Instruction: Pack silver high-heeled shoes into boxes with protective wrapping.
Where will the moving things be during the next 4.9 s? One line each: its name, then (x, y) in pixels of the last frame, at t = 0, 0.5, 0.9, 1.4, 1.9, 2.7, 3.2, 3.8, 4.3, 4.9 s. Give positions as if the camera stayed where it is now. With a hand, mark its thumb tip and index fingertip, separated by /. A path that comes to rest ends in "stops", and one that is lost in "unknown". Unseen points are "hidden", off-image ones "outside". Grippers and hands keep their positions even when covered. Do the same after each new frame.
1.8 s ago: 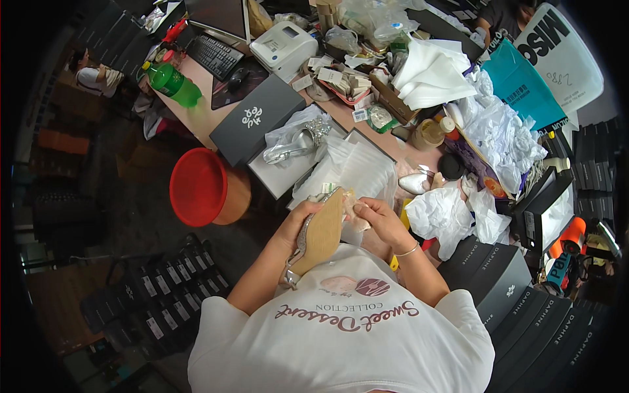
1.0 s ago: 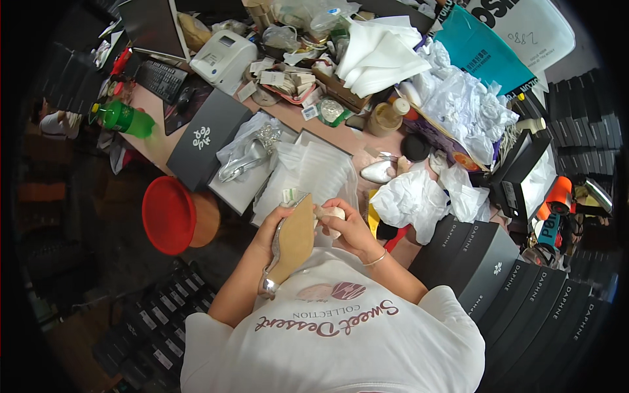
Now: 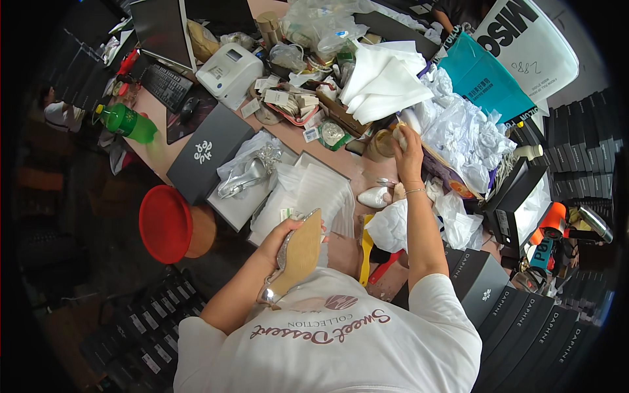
silver high-heeled shoe: (298, 255) (290, 268) (284, 268) (283, 252) (281, 259) (268, 274) (269, 279) (267, 272) stops
small stained cleaning cloth: (400, 137) (409, 186) (395, 182) (403, 143) (287, 262) (268, 252) (264, 243) (283, 285) (271, 269) (274, 272)
small clear plastic bottle: (410, 121) (403, 144) (401, 139) (408, 123) stops
left hand: (299, 221)/(321, 224) (295, 235)/(316, 237) (285, 233)/(307, 233) (275, 216)/(297, 211) (273, 224)/(291, 213) (253, 237)/(269, 224) (243, 236)/(274, 231) (253, 239)/(278, 232) (258, 237)/(278, 227) (252, 235)/(269, 222)
right hand: (395, 141)/(403, 124) (422, 175)/(415, 175) (410, 173)/(401, 171) (401, 144)/(409, 130) (290, 278)/(288, 272) (270, 273)/(276, 269) (265, 284)/(266, 279) (289, 296)/(288, 292) (276, 275)/(276, 268) (262, 281)/(268, 273)

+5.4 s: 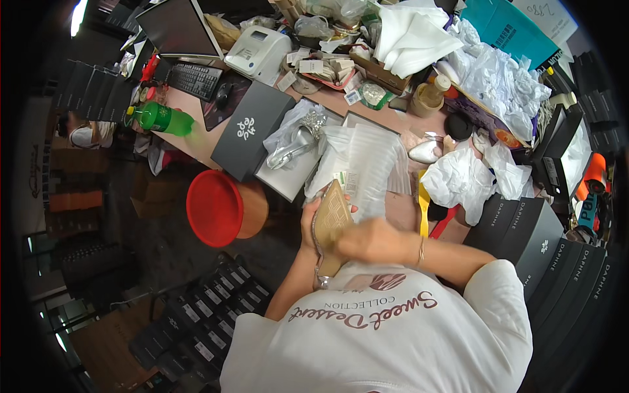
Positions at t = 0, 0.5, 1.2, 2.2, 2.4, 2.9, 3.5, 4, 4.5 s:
silver high-heeled shoe: (330, 231) (330, 228) (329, 238) (345, 228) (342, 228) (336, 237) (353, 166) stops
silver high-heeled shoe: (297, 141) (297, 141) (297, 141) (297, 141) (297, 141) (297, 141) (302, 138) (327, 176) (348, 223)
small stained cleaning cloth: (336, 237) (331, 242) hidden (341, 189) (350, 181) (372, 162) (394, 141) (380, 112) (355, 154)
left hand: (313, 198)/(337, 186) (317, 196)/(342, 189) (310, 194)/(331, 185) (326, 192)/(349, 188) (324, 194)/(350, 195) (322, 192)/(343, 184) (292, 153)/(295, 139) (310, 203)/(325, 191) (341, 186)/(367, 190)
right hand: (348, 261)/(346, 257) (343, 243)/(343, 236) (327, 221)/(331, 217) (349, 201)/(350, 194) (345, 191)/(347, 183) (336, 193)/(339, 190) (402, 129)/(393, 131) (371, 109)/(369, 109) (352, 150)/(350, 149)

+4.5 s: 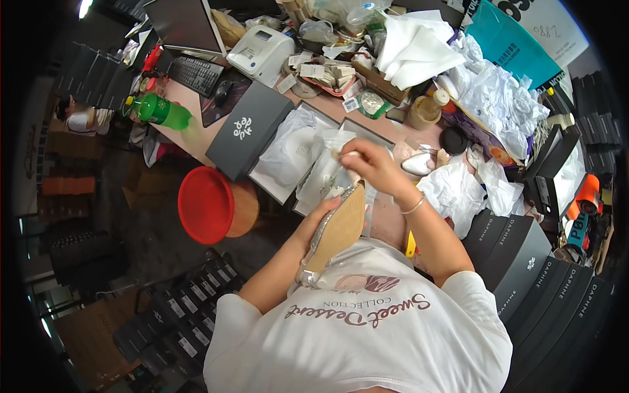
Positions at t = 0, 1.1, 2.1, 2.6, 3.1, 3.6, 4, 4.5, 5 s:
silver high-heeled shoe: (337, 230) (318, 240) (316, 224) (310, 211) (297, 192) (277, 172) (277, 181) (291, 182) (275, 187)
small stained cleaning cloth: (349, 162) (319, 225) (369, 178) (356, 200) (388, 168) hidden hidden hidden hidden
left hand: (332, 193)/(359, 198) (305, 203)/(332, 200) (297, 194)/(328, 186) (291, 178)/(318, 179) (277, 162)/(304, 161) (256, 139)/(281, 119) (250, 153)/(280, 125) (277, 203)/(276, 175) (256, 180)/(287, 169)
right hand: (346, 158)/(345, 157) (316, 226)/(325, 221) (365, 169)/(364, 170) (354, 196)/(349, 187) (392, 181)/(385, 167) (342, 217)/(334, 196) (316, 237)/(313, 224) (320, 230)/(328, 200) (345, 178)/(338, 170)

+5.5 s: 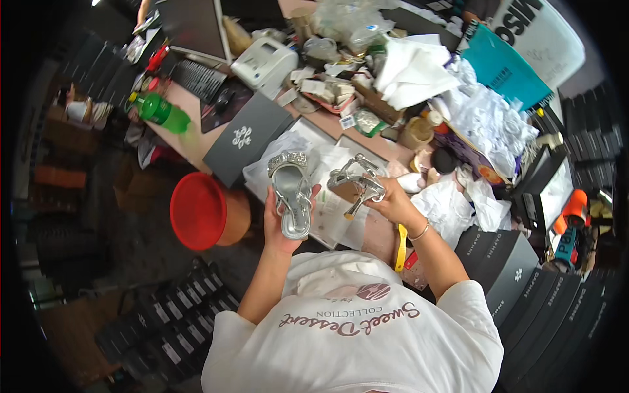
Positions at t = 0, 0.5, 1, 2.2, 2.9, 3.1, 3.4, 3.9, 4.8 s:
silver high-heeled shoe: (356, 183) (369, 186) (338, 193) (352, 182) stops
silver high-heeled shoe: (291, 194) (302, 195) (288, 193) (329, 181) stops
thin white plastic bag: (275, 157) (275, 157) (275, 157) (276, 156) (290, 187) (301, 190) (318, 207) (391, 194) (478, 155)
left hand: (268, 187)/(300, 179) (277, 186)/(323, 183) (270, 194)/(304, 186) (309, 177)/(297, 159) (279, 184)/(279, 177) (259, 175)/(261, 167) (265, 193)/(268, 188) (364, 187)/(364, 170) (361, 215)/(362, 204)
right hand: (361, 204)/(359, 192) (372, 197)/(368, 189) (346, 207)/(339, 201) (397, 197)/(398, 186) (348, 168)/(345, 162) (365, 187)/(365, 182) (371, 193)/(370, 185) (394, 199)/(390, 178) (475, 160)/(475, 161)

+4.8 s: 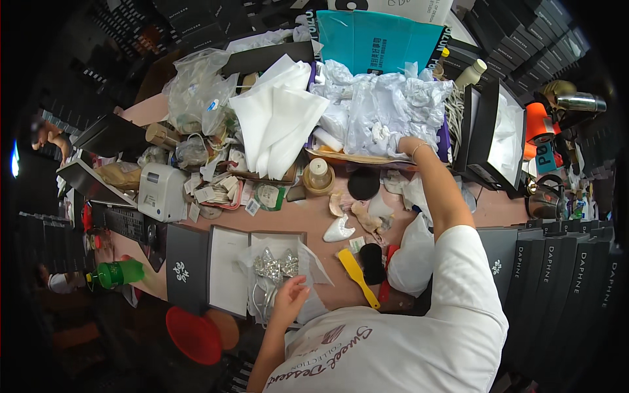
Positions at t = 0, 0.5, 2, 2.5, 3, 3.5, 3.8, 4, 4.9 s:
thin white plastic bag: (398, 143) (414, 130) hidden hidden hidden hidden hidden hidden hidden
thin white plastic bag: hidden hidden hidden hidden hidden (287, 263) (251, 310) (257, 316) (276, 299)
thin white plastic bag: hidden hidden hidden hidden hidden (293, 274) (265, 318) (271, 328) (298, 312)
left hand: (307, 291)/(304, 278) (303, 295)/(299, 283) (398, 177)/(385, 156) (383, 164)/(379, 147) (325, 239)/(321, 218) (252, 251)/(263, 235) (226, 302)/(232, 294) (241, 312)/(235, 302) (255, 303)/(265, 298)
right hand: (399, 148)/(400, 148) (420, 130)/(419, 133) (435, 98)/(443, 86) (428, 105)/(436, 98) (433, 95)/(435, 88) (309, 256)/(302, 247) (314, 293)/(306, 265) (284, 313)/(281, 296) (309, 286)/(310, 288)

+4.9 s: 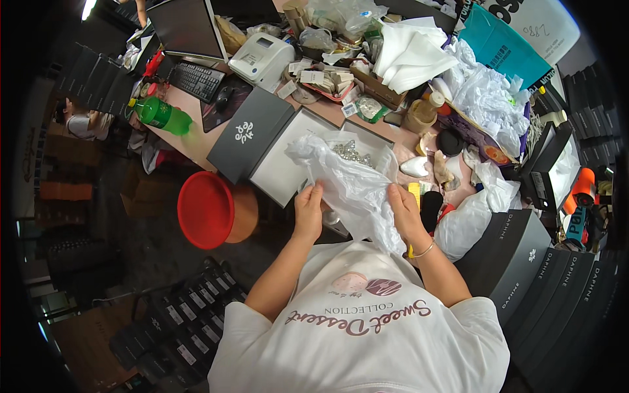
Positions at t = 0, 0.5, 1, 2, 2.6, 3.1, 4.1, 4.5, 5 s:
thin white plastic bag: (346, 189) (353, 193) (353, 181) (333, 198) (339, 222) (332, 223) (325, 220) (324, 205) (335, 207)
thin white plastic bag: (369, 206) (377, 212) (428, 174) (461, 203) stops
left hand: (320, 183)/(330, 186) (346, 186)/(341, 175) (306, 186)/(309, 182) (296, 176)/(289, 164) (322, 214)/(328, 198) (294, 222)/(290, 220) (283, 191)/(279, 190) (283, 197)/(270, 173) (317, 195)/(290, 169)
right hand: (391, 186)/(382, 195) (390, 192)/(391, 200) (465, 174)/(455, 182) (366, 197)/(369, 193) (365, 208)/(368, 203) (422, 178)/(418, 168) (329, 235)/(325, 185) (332, 196)/(336, 197) (317, 180)/(318, 173)

